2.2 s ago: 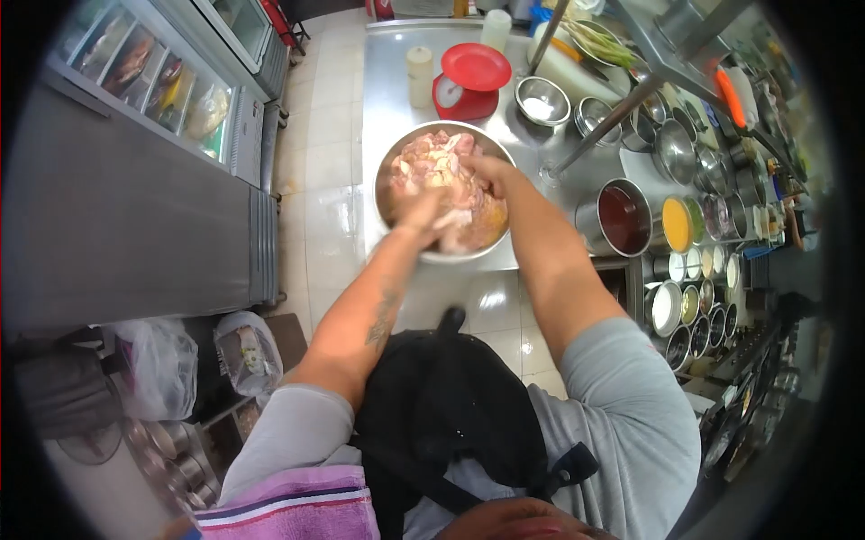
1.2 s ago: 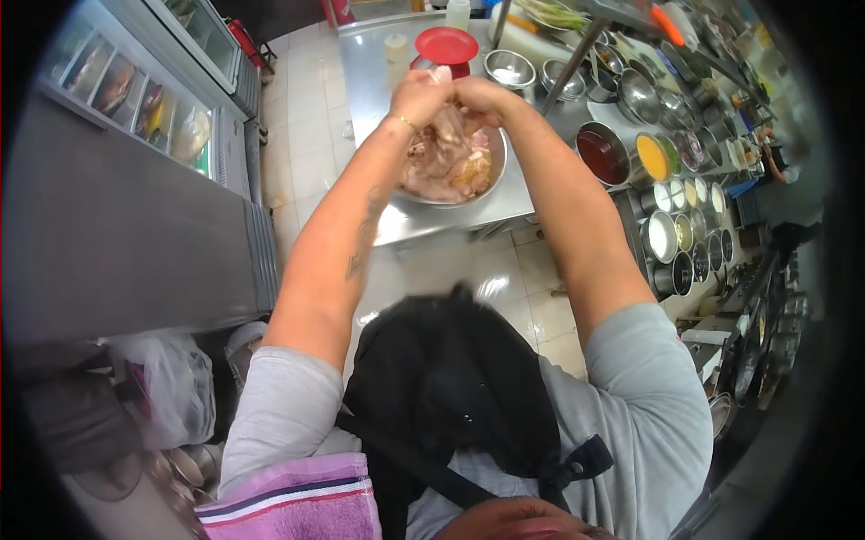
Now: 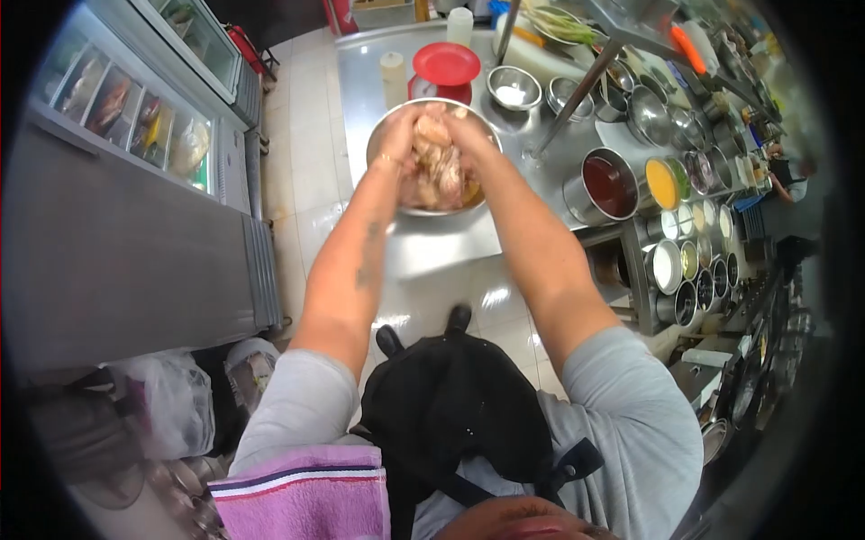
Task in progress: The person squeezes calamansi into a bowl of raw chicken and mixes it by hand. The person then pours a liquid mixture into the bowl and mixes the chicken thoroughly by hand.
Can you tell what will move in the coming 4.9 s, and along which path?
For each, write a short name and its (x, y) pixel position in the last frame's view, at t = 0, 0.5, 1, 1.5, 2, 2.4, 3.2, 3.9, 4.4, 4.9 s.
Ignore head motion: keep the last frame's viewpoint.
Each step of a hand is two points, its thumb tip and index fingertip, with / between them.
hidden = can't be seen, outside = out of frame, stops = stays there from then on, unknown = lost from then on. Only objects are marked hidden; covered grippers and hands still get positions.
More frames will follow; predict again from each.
large steel mixing bowl: (434, 157) (434, 160) (430, 174) (431, 174) (429, 170) (425, 173) (422, 172) (430, 164) stops
left hand: (418, 106)/(426, 105) (439, 173)/(389, 144) (427, 170)/(419, 165) (421, 117)/(422, 111) (408, 180)/(396, 156) (379, 211)/(381, 208) (234, 287)/(234, 278) (433, 160)/(407, 158) (432, 138)/(424, 119) (441, 152)/(419, 144)
right hand: (439, 111)/(430, 116) (447, 144)/(455, 134) (441, 158)/(432, 159) (428, 123)/(420, 118) (489, 138)/(488, 137) (475, 216)/(475, 215) (377, 222)/(377, 215) (436, 124)/(436, 125) (434, 126)/(424, 121) (440, 125)/(441, 130)

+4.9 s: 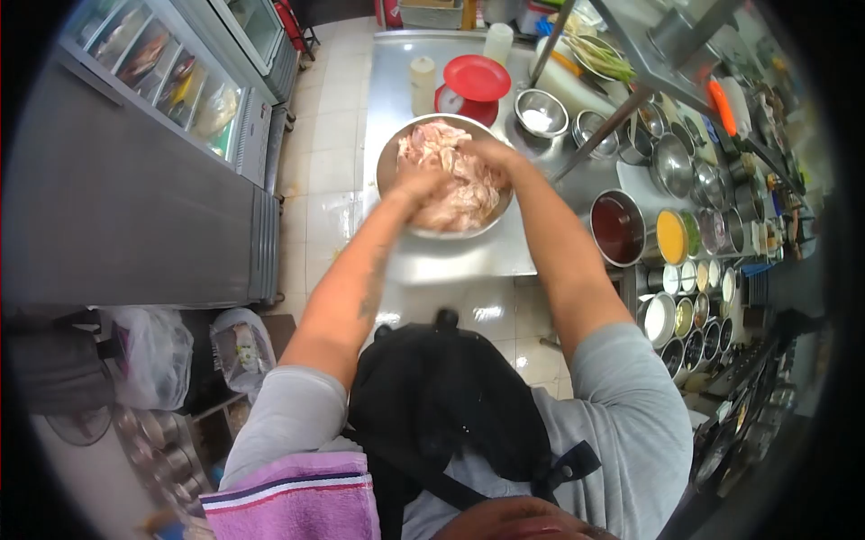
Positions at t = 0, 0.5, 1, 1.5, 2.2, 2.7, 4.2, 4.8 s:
large steel mixing bowl: (445, 175) (444, 177) (446, 179) (445, 180) (439, 182) (443, 178) (431, 193) (425, 191)
raw chicken pieces: (447, 177) (444, 173) (443, 182) (443, 177) (438, 185) (442, 177) (430, 195) (424, 190)
left hand: (451, 168)/(433, 155) (451, 167)/(446, 167) (429, 131)/(435, 133) (442, 174)/(437, 169) (444, 149)/(441, 129) (424, 177)/(400, 160) (417, 170)/(395, 153) (435, 176)/(437, 174)
right hand: (457, 140)/(458, 144) (453, 146)/(445, 155) (441, 145)/(437, 139) (456, 160)/(446, 166) (445, 136)/(443, 144) (464, 175)/(465, 157) (440, 148)/(437, 146) (425, 158)/(417, 160)

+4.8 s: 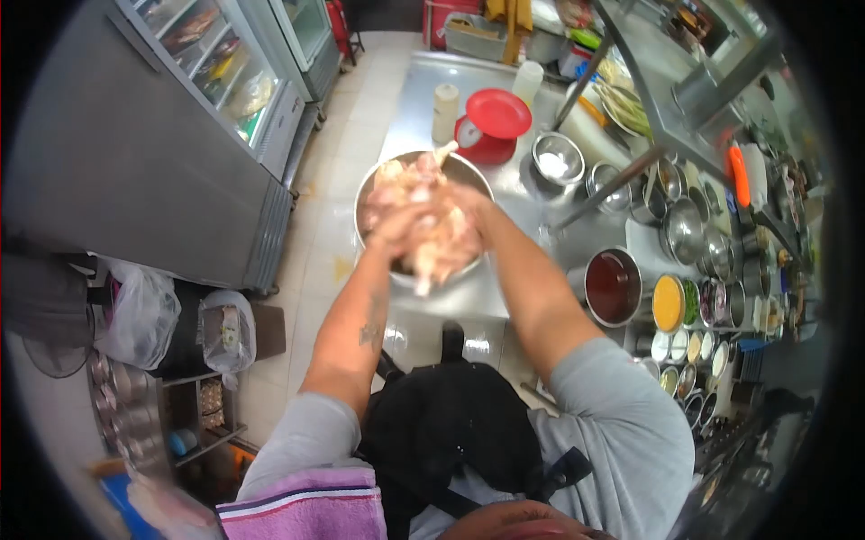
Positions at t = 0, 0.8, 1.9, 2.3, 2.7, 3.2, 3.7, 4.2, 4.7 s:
large steel mixing bowl: (424, 217) (427, 211) (422, 211) (423, 209) (423, 216) (424, 210) (417, 191) (422, 195) (442, 217)
raw chicken pieces: (423, 216) (428, 212) (420, 210) (425, 208) (421, 214) (424, 212) (418, 197) (422, 195) (446, 220)
left hand: (435, 205)/(438, 203) (430, 187)/(419, 173) (442, 235)/(402, 190) (424, 207)/(411, 189) (418, 185)/(413, 153) (424, 202)/(422, 203) (412, 167)/(417, 172) (410, 188)/(410, 173) (444, 202)/(420, 180)
right hand: (430, 185)/(423, 185) (441, 180)/(438, 184) (423, 179)/(427, 176) (430, 185)/(427, 189) (420, 177)/(420, 174) (441, 192)/(433, 205) (432, 176)/(422, 177) (439, 215)/(451, 200) (455, 182)/(455, 180)

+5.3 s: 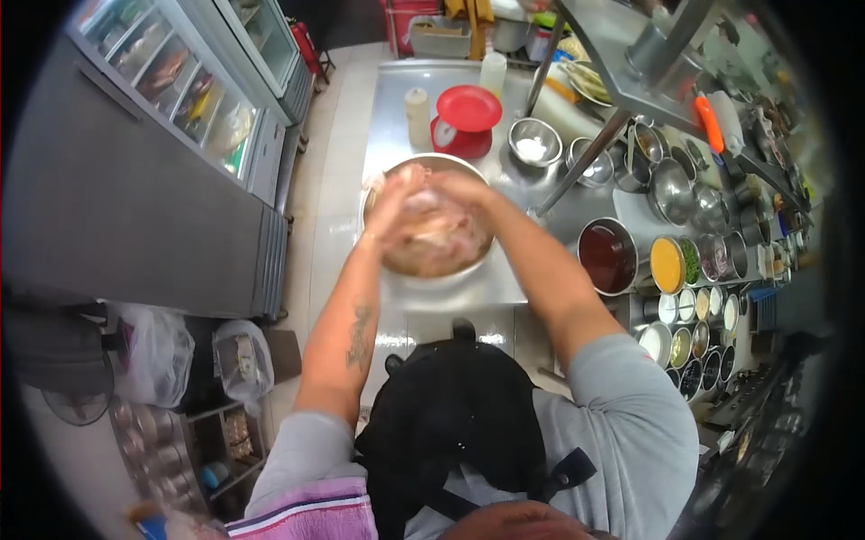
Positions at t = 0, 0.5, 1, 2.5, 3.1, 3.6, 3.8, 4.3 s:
left hand: (421, 179)/(422, 166) (427, 194)/(422, 188) (430, 192)/(433, 192) (426, 213)/(420, 194) (418, 203)/(408, 167) (442, 228)/(419, 198) (442, 219)/(427, 185) (437, 201)/(433, 178)
right hand: (426, 176)/(418, 181) (446, 201)/(444, 206) (433, 193)/(433, 186) (427, 180)/(420, 190) (424, 182)/(423, 176) (438, 190)/(432, 192) (438, 188)/(435, 185) (427, 186)/(424, 183)

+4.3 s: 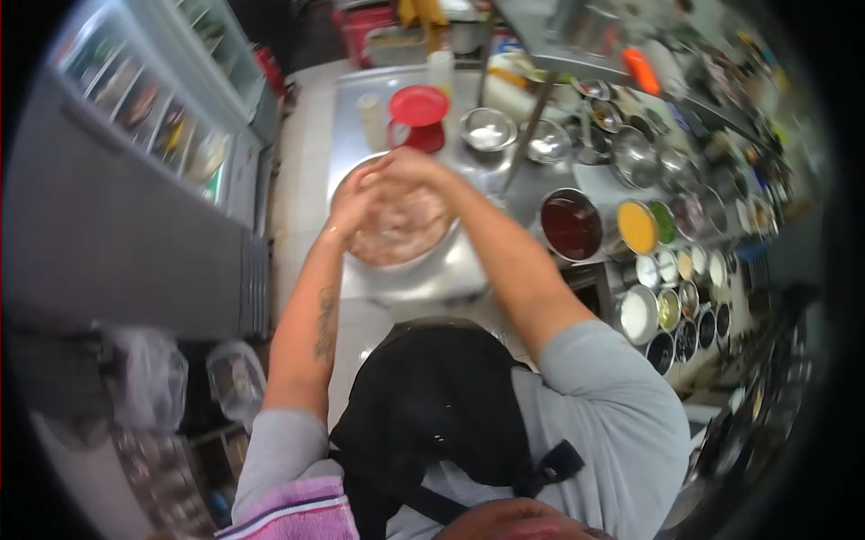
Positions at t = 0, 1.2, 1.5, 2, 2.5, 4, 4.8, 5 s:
large steel mixing bowl: (395, 212) (383, 206) (385, 207) (384, 210) (376, 210) (384, 191) (377, 204) (377, 205)
raw chicken pieces: (397, 216) (387, 213) (383, 210) (381, 210) (377, 212) (384, 191) (378, 202) (379, 211)
left hand: (386, 186)/(382, 168) (372, 170)/(363, 152) (382, 206)/(364, 195) (384, 197)/(378, 189) (366, 174)/(357, 162) (348, 209)/(341, 199) (379, 187)/(370, 169) (370, 191)/(363, 166)
right hand: (379, 177)/(377, 175) (391, 173)/(386, 172) (385, 171)/(386, 163) (383, 186)/(379, 185) (370, 164)/(373, 166) (490, 116)/(458, 130) (376, 171)/(372, 175) (369, 175)/(365, 171)

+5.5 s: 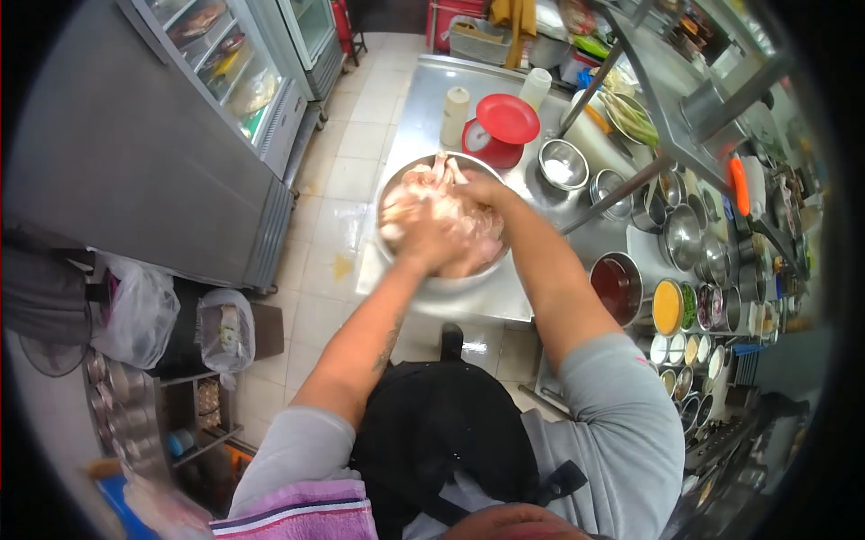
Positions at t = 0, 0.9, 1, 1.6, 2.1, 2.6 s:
left hand: (462, 250)/(428, 201) (452, 237)/(420, 191) (451, 241)/(420, 194) (453, 206)/(446, 181) (437, 217)/(416, 200) (451, 202)/(449, 200)
right hand: (451, 185)/(453, 173) (459, 186)/(464, 187) (459, 191)/(468, 198) (446, 170)/(441, 183) (472, 194)/(469, 212) (453, 189)/(440, 196)

